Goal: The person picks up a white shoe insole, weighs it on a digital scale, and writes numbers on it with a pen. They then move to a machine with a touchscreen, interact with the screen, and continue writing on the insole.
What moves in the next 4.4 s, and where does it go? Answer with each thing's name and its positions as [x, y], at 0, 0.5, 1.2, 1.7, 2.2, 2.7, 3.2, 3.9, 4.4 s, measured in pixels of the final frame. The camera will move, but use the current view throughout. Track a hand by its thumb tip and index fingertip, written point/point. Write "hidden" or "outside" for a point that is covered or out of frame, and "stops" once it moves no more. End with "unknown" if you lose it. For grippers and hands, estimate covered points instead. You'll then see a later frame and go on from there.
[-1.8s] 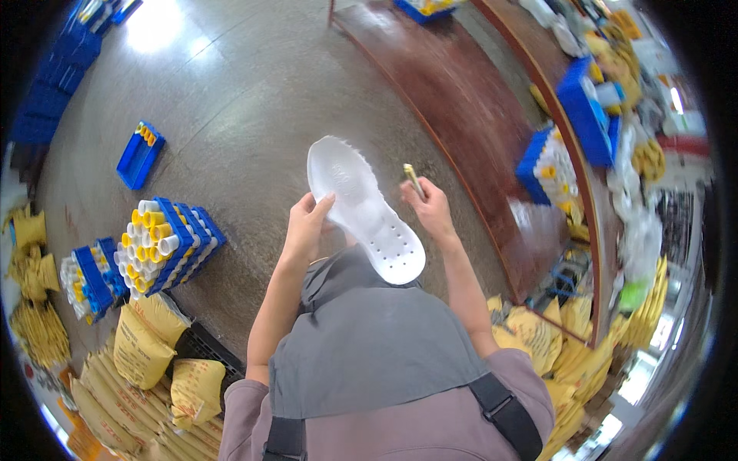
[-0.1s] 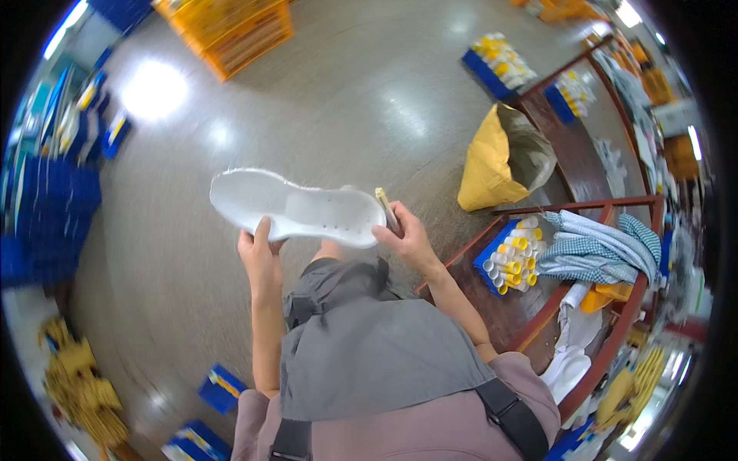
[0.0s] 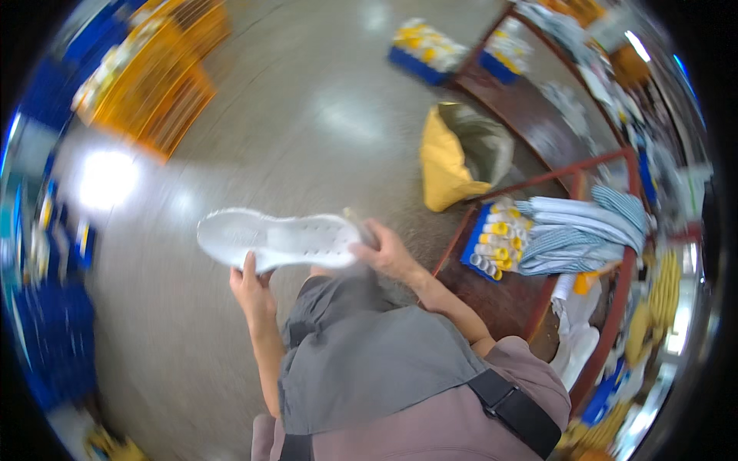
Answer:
white perforated shoe insole: [280, 241] [377, 71] [477, 22] [549, 54] [590, 103] [613, 137] [618, 148] [636, 159] [643, 177]
yellow and pink pen-like tool: [361, 228] [466, 78] [530, 39] [571, 87] [607, 129] [627, 150] [637, 171] [653, 180] [661, 193]
white ring-bound notebook: hidden hidden [593, 85] [593, 85] [593, 85] [596, 89] [615, 102] stops
left hand: [250, 254]/[247, 246] [366, 48]/[361, 52] [477, 1]/[468, 6] [552, 39]/[547, 39] [590, 87]/[590, 84] [592, 100]/[598, 104] [620, 125]/[619, 117] [633, 143]/[630, 139] [645, 148]/[645, 146]
right hand: [351, 247]/[355, 234] [468, 79]/[459, 81] [528, 38]/[521, 39] [571, 84]/[567, 88] [609, 126]/[602, 127] [628, 148]/[621, 148] [637, 170]/[633, 168] [654, 177]/[648, 179] [662, 192]/[658, 190]

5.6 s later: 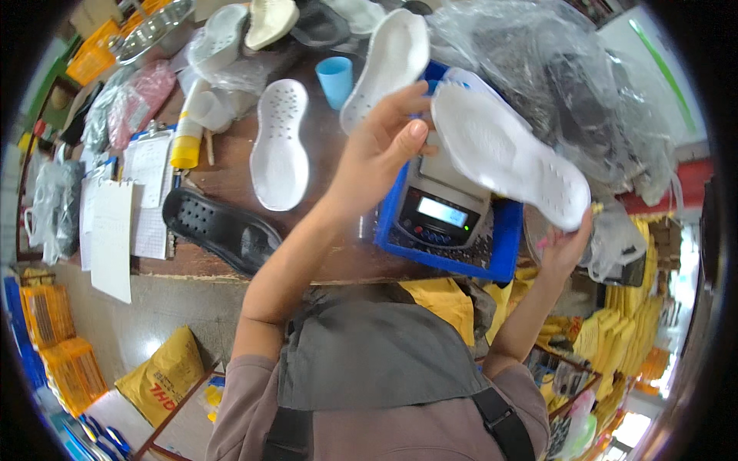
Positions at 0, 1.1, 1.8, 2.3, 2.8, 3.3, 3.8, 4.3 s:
white perforated shoe insole: [511, 158] [496, 134] [484, 134] stops
yellow and pink pen-like tool: [586, 217] [557, 193] [548, 193] [564, 249] [465, 269] [476, 248] [568, 235] [567, 209]
left hand: [430, 131]/[427, 95] [417, 104]/[416, 82] [401, 108]/[397, 90] [322, 196]/[330, 217] [334, 264]/[334, 289] [377, 163]/[384, 163] [377, 138]/[384, 129] [387, 121]/[380, 109]
right hand: [592, 212]/[575, 201] [575, 171]/[547, 171] [568, 173]/[538, 174] [547, 233]/[543, 225] [483, 265]/[462, 248] [488, 249]/[473, 230] [555, 222]/[548, 209] [572, 188]/[558, 175]

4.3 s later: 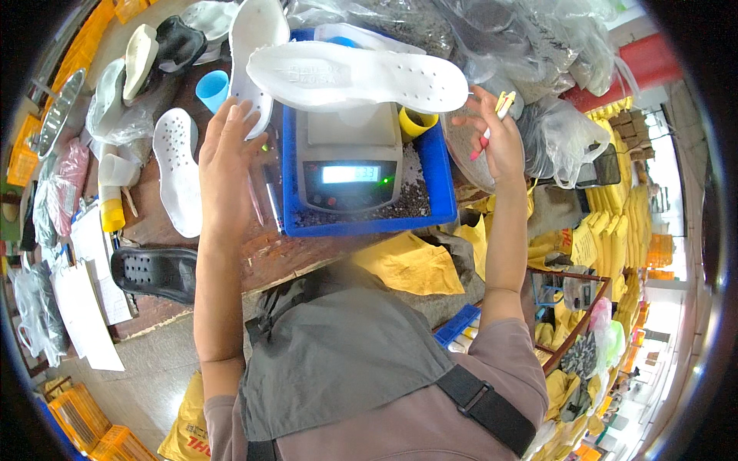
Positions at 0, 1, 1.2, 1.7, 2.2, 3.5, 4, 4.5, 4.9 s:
white perforated shoe insole: [357, 77] [296, 224] [278, 238] [216, 309] [187, 346] [185, 318] [183, 322] [157, 300] [311, 82]
yellow and pink pen-like tool: [494, 121] [390, 219] [366, 221] [268, 278] hidden [216, 237] stops
black pen with white end: hidden hidden hidden [278, 170] [278, 170] [280, 147] [263, 160] [214, 331] [444, 149]
left hand: [233, 112]/[238, 101] [228, 194]/[228, 174] [206, 221]/[205, 201] [164, 313]/[162, 296] [149, 353]/[147, 337] [147, 331]/[136, 311] [163, 334]/[134, 323] [143, 316]/[123, 313] [183, 291]/[196, 284]
right hand: [490, 95]/[473, 90] [359, 212]/[347, 194] [327, 228]/[314, 212] [249, 295]/[244, 287] [185, 238]/[179, 232] [288, 163]/[293, 157] [265, 176]/[276, 176] [192, 321]/[189, 288] [401, 111]/[397, 96]

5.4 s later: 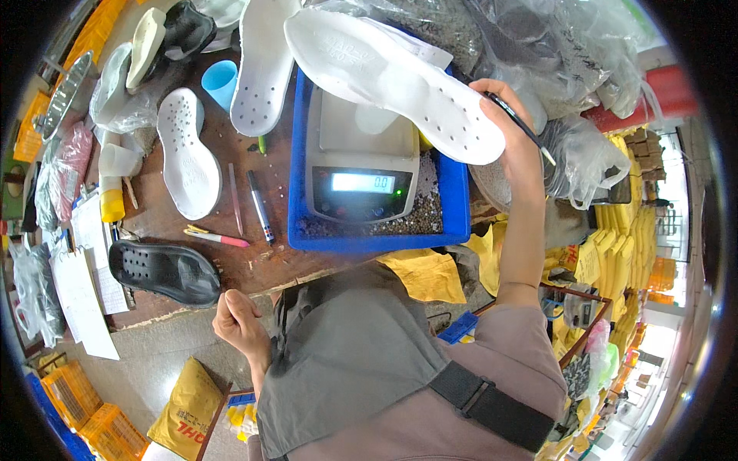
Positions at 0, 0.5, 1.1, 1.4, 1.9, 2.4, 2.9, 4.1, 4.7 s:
white perforated shoe insole: [394, 85] [388, 83] [392, 82] [390, 80] [391, 81] [391, 81] [391, 81] [209, 273] [185, 307]
black pen with white end: [519, 124] [519, 124] [516, 122] [519, 125] [523, 125] [527, 130] [523, 127] [180, 344] [106, 349]
left hand: [226, 290]/[248, 311] [239, 290]/[261, 311] [250, 283]/[269, 305] [251, 284]/[270, 305] [251, 282]/[269, 304] [252, 279]/[270, 301] [252, 278]/[271, 300] [180, 331]/[183, 308] [149, 356]/[152, 330]
right hand: [485, 102]/[474, 90] [482, 91]/[463, 89] [479, 94]/[462, 88] [490, 87]/[459, 88] [503, 86]/[467, 83] [505, 88]/[471, 82] [502, 91]/[469, 82] [179, 354]/[164, 320] [97, 341]/[96, 326]

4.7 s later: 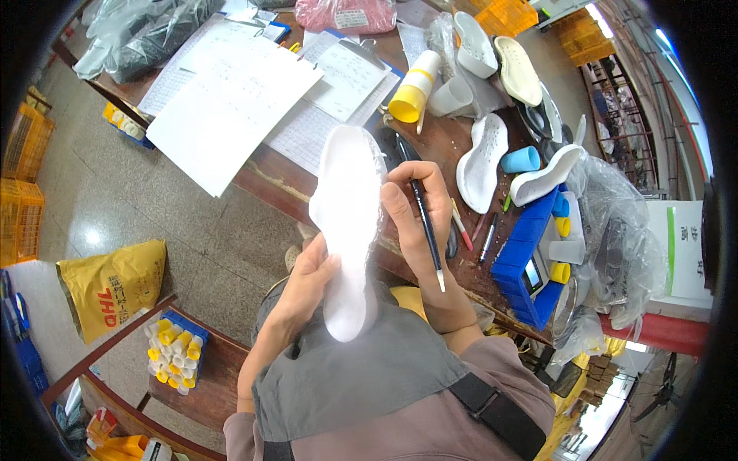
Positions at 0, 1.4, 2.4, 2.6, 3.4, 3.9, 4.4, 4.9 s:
white perforated shoe insole: [349, 230] [269, 157] [250, 190] [250, 188] [245, 193] [249, 190] [328, 180] [327, 136]
black pen with white end: [424, 219] [332, 151] [173, 225] [175, 218] [174, 232] [203, 237] [279, 229] [271, 189]
left hand: [343, 250]/[346, 226] [216, 130]/[239, 123] [171, 188]/[194, 157] [169, 189]/[195, 156] [165, 193]/[193, 160] [176, 185]/[198, 156] [186, 170]/[204, 154] [166, 216]/[169, 213]
right hand: [383, 187]/[394, 174] [344, 124]/[384, 117] [198, 154]/[199, 163] [197, 153]/[199, 162] [198, 163]/[197, 173] [224, 187]/[243, 178] [281, 186]/[298, 183] [300, 170]/[300, 156]

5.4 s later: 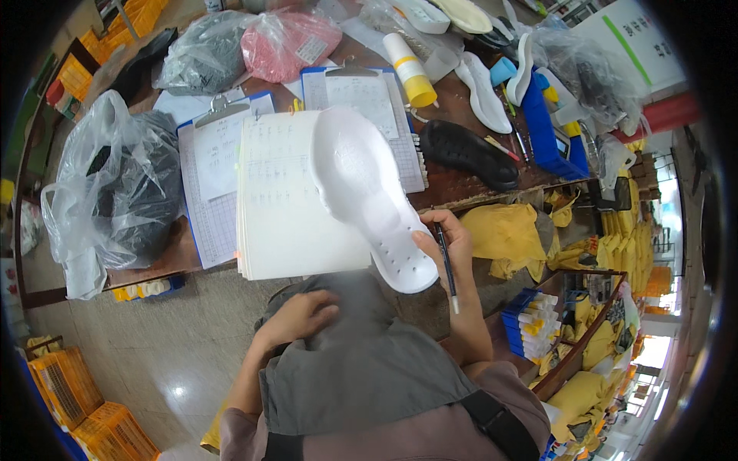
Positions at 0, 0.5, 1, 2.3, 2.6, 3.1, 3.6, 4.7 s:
white perforated shoe insole: [371, 201] [357, 247] [371, 246] [392, 244] [386, 246] [379, 247] [379, 252] [378, 261]
black pen with white end: [446, 265] [454, 304] [445, 316] [439, 322] [434, 318] [430, 320] [430, 327] [437, 316]
left hand: [336, 309]/[336, 296] [321, 264]/[303, 220] [311, 250]/[316, 217] [374, 296]/[376, 272] [369, 295]/[369, 272] [366, 298]/[366, 275] [364, 301]/[363, 277] [359, 295]/[358, 270]
right hand: [413, 236]/[420, 219] [410, 280]/[414, 262] [435, 280]/[437, 276] [377, 284]/[400, 287] [372, 285]/[396, 290] [367, 285]/[391, 290] [366, 290]/[391, 294] [382, 284]/[403, 287]

